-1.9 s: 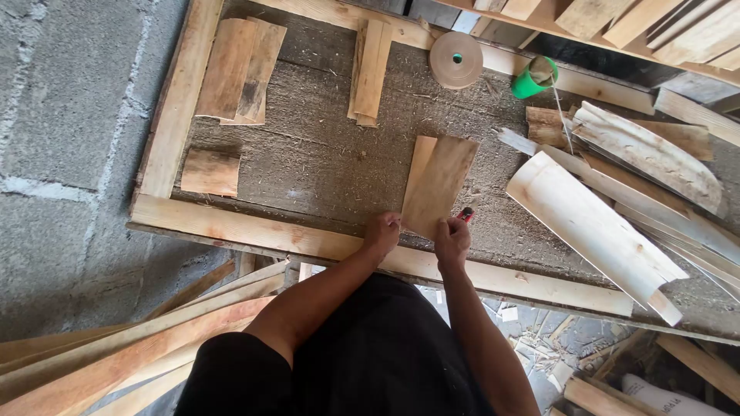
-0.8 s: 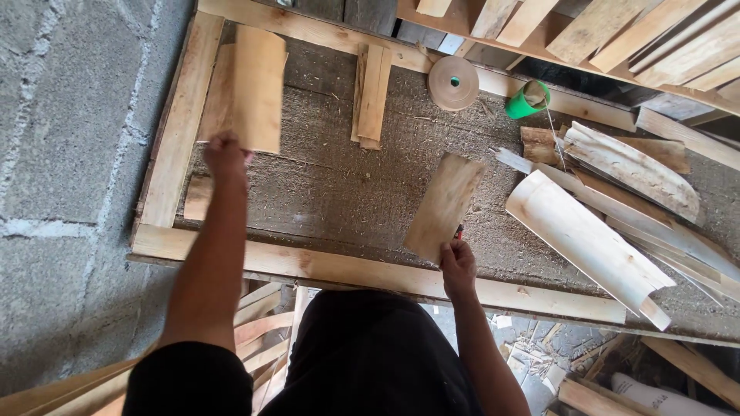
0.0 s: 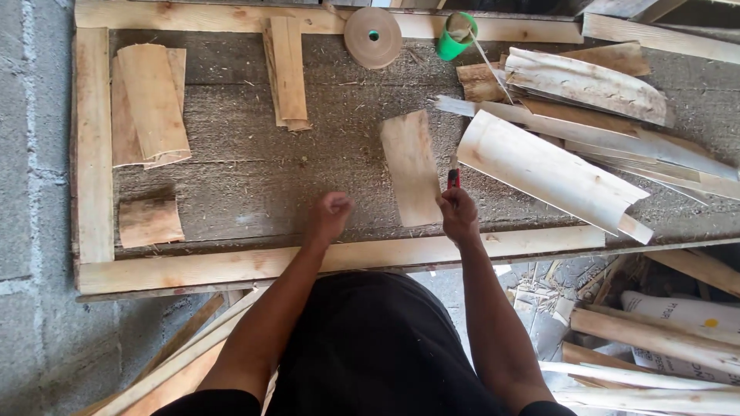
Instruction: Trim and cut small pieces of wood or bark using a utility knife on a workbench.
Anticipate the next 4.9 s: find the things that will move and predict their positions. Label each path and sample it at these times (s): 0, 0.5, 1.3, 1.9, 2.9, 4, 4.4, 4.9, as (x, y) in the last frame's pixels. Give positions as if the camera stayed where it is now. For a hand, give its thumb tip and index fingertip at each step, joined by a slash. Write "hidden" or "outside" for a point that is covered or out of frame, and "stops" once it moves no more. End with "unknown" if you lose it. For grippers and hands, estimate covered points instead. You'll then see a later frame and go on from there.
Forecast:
red utility knife: (453, 180) (524, 170) (548, 171) (469, 169) (457, 182) (617, 197) (611, 182) (591, 179)
brownish rectangular veneer piece: (412, 169) (398, 191) (374, 203) (364, 201) (376, 202) (543, 150) (535, 147) (516, 161)
long pale veneer sheet: (548, 171) (548, 171) (565, 173) (499, 163) (447, 162) (458, 167) (446, 184) (433, 176)
left hand: (351, 200)/(345, 197) (392, 199)/(389, 192) (365, 208)/(363, 204) (349, 211)/(350, 209) (357, 218)/(353, 210) (383, 174)/(376, 175) (354, 162)/(357, 170) (344, 165)/(334, 162)
right hand: (438, 199)/(443, 198) (490, 198)/(501, 188) (543, 190)/(542, 192) (476, 190)/(474, 187) (448, 213)/(440, 196) (584, 200)/(606, 187) (580, 189)/(603, 176) (565, 186)/(582, 171)

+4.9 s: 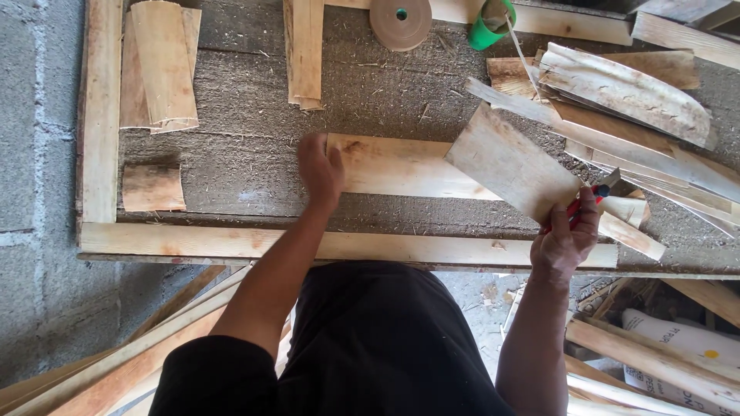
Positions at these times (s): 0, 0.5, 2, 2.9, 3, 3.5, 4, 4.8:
red utility knife: (590, 196) (491, 151) (458, 142) (456, 140) (456, 140) (456, 140) (463, 161) (434, 168)
brownish rectangular veneer piece: (513, 165) (411, 165) (392, 161) (393, 160) (393, 160) (393, 162) (387, 161) (379, 153)
left hand: (335, 145)/(325, 140) (366, 201)/(366, 188) (366, 193)/(364, 186) (366, 192)/(365, 183) (366, 192)/(365, 184) (365, 189)/(369, 164) (366, 185)/(365, 174) (393, 165)/(409, 144)
right hand: (560, 200)/(582, 185) (466, 174)/(478, 152) (435, 160)/(448, 143) (432, 159)/(446, 142) (432, 160)/(445, 144) (432, 160)/(445, 143) (457, 181)/(458, 161) (435, 196)/(444, 165)

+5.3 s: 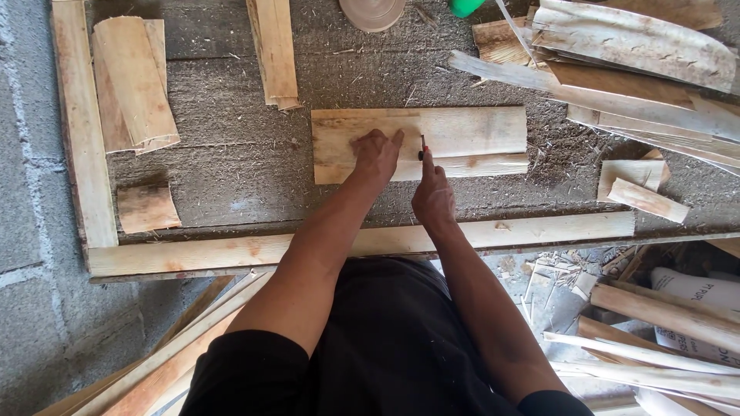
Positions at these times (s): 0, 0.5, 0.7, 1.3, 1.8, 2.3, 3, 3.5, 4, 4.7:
brownish rectangular veneer piece: (367, 141) (365, 143) (365, 140) (360, 153) (360, 156) (376, 141) (398, 147) (399, 141) stops
left hand: (383, 153)/(397, 126) (382, 149)/(393, 132) (385, 161)/(384, 114) (345, 185)/(372, 128) (346, 191)/(348, 134) (363, 154)/(360, 145) (400, 210)/(405, 147) (403, 201)/(410, 151) (398, 185)/(406, 151) (405, 197)/(410, 150)

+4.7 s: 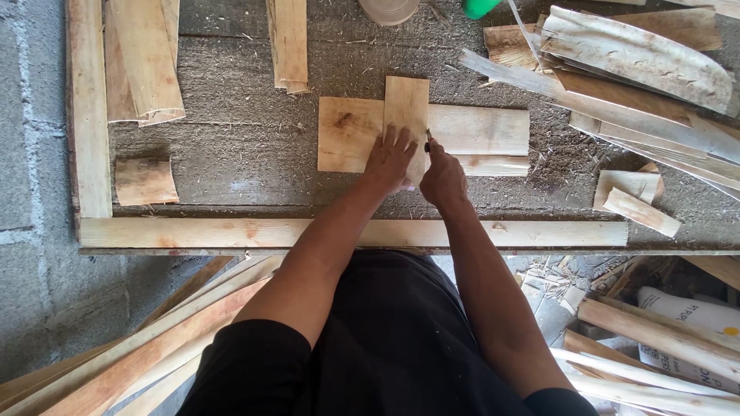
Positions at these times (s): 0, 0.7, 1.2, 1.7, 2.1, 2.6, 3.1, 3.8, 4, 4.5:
red utility knife: (429, 142) (428, 142) (427, 142) (427, 143) (425, 144) (424, 159) (423, 185) (432, 127) (427, 119) (427, 125)
left hand: (407, 187)/(415, 140) (406, 191)/(417, 139) (393, 150)/(411, 141) (405, 176)/(416, 136) (407, 174)/(415, 136) (409, 175)/(415, 136) (410, 179)/(414, 135) (409, 168)/(416, 125) (409, 181)/(416, 125) (411, 178)/(417, 124)
right hand: (435, 161)/(430, 142) (431, 165)/(430, 142) (435, 166)/(428, 144) (435, 166)/(428, 142) (434, 169)/(426, 144) (430, 182)/(426, 159) (430, 211)/(428, 187) (436, 149)/(436, 124) (432, 140)/(431, 118) (434, 144)/(429, 125)

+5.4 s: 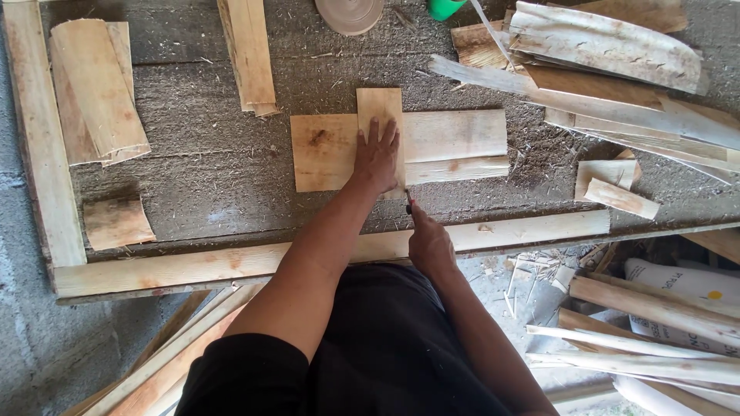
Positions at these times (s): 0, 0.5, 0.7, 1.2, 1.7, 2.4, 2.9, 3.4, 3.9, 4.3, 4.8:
red utility knife: (409, 203) (409, 131) (405, 127) (404, 150) (407, 196) (407, 124) (406, 130) (406, 168) (410, 206) (413, 130) (403, 123)
left hand: (386, 175)/(395, 127) (394, 190)/(395, 132) (394, 189)/(395, 132) (393, 186)/(396, 132) (396, 186)/(394, 128) (392, 182)/(394, 131) (393, 188)/(395, 129) (392, 186)/(395, 130) stops
right hand: (419, 227)/(411, 205) (417, 156)/(413, 128) (412, 149)/(408, 124) (417, 172)/(406, 151) (418, 219)/(410, 198) (414, 144)/(411, 118) (415, 150)/(405, 131) (416, 188)/(409, 167) (422, 228)/(415, 204) (416, 153)/(415, 125) (414, 142)/(407, 121)

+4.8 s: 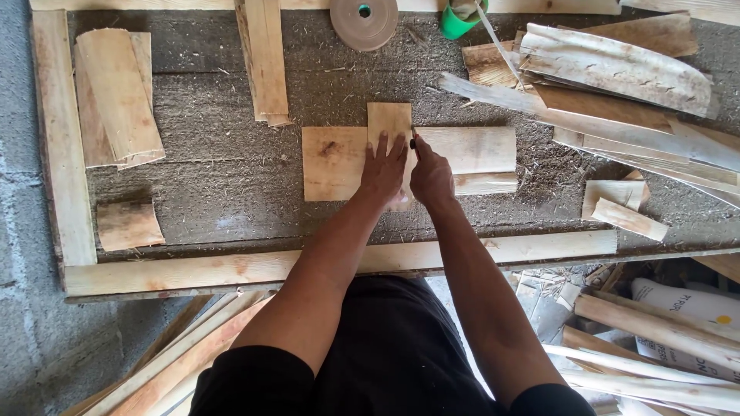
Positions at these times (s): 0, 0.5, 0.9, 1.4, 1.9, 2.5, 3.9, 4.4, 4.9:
red utility knife: (413, 140) (413, 170) (415, 212) (425, 168) (415, 140) (416, 193) (441, 167) (442, 171) (433, 165)
brownish rectangular veneer piece: (390, 156) (387, 155) (391, 157) (389, 160) (391, 160) (391, 159) (393, 142) (412, 129) (400, 127)
tan veneer piece with dark knot: hidden hidden hidden hidden hidden (350, 168) (344, 166) (364, 145) (359, 149)
left hand: (401, 196)/(404, 143) (399, 198)/(402, 143) (399, 195)/(405, 142) (403, 202)/(405, 145) (402, 202)/(406, 147) (401, 202)/(407, 145) (311, 173)/(309, 165) (368, 200)/(370, 202) (358, 200)/(357, 185)
right hand: (423, 158)/(416, 137) (423, 193)/(417, 171) (425, 238)/(417, 211) (431, 193)/(430, 164) (421, 162)/(418, 137) (426, 214)/(420, 192) (417, 185)/(427, 169) (419, 191)/(429, 168) (409, 188)/(424, 160)

